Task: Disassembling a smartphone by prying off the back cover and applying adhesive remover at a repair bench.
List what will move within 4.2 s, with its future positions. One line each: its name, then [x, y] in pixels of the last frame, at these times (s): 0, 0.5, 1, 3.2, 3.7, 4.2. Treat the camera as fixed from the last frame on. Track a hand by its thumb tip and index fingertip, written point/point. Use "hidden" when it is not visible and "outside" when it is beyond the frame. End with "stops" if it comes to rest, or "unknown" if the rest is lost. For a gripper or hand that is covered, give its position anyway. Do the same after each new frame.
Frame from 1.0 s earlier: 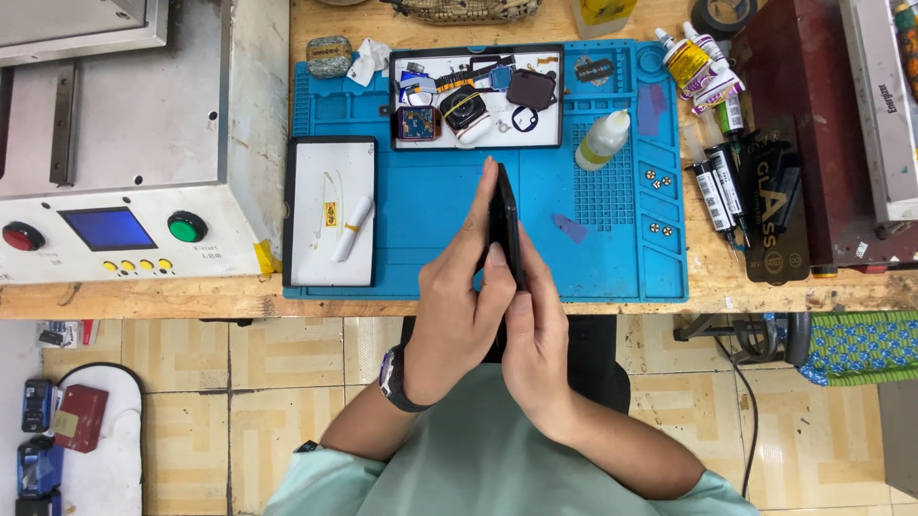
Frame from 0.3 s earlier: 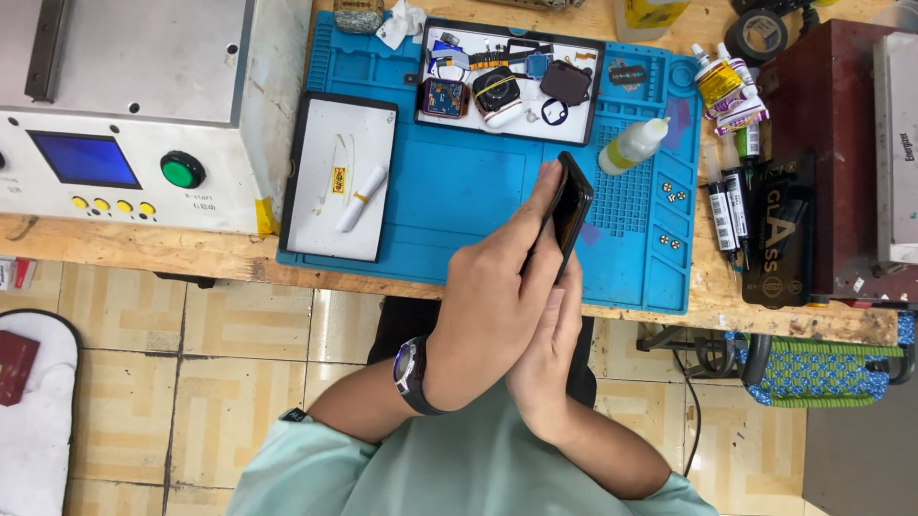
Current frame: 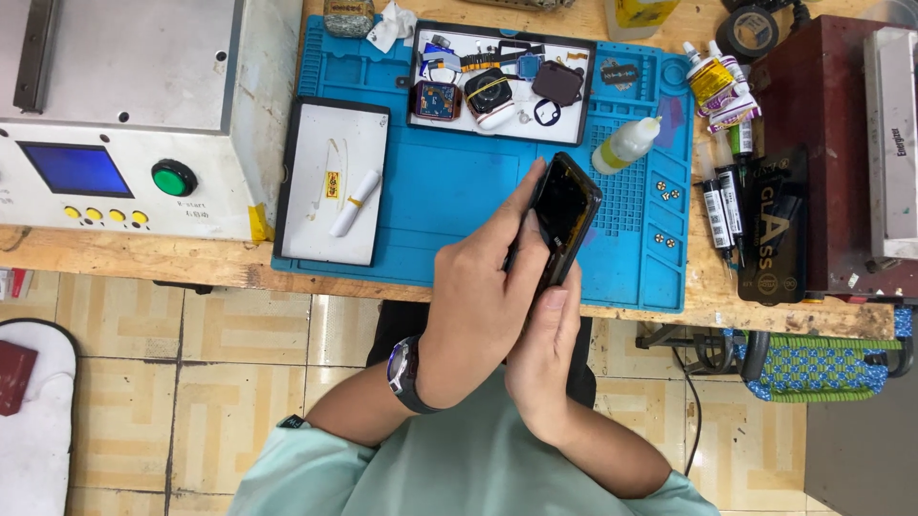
black smartphone body: [568, 226] [550, 242] [562, 234] outside hidden hidden
black phone back cover: [534, 222] [465, 232] [312, 146] [335, 184] stops
left hand: [532, 229]/[538, 165] [448, 190]/[453, 151] [292, 142]/[260, 84] unknown
right hand: [558, 293]/[552, 234] [606, 274]/[557, 237] [617, 251]/[544, 238] outside outside [615, 154]/[647, 117]

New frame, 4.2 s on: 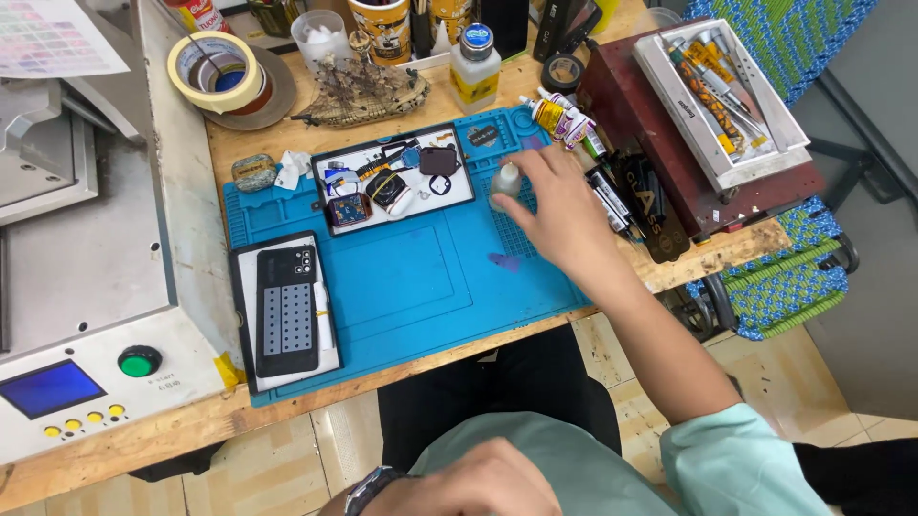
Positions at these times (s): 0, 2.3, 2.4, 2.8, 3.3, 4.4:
small translucent dropper bottle: [505, 186] [534, 61] stops
right hand: [499, 201]/[508, 167] [561, 152]/[553, 151] [564, 204]/[558, 215] [596, 392]/[595, 407] [622, 401]/[617, 412] [567, 365]/[566, 335]

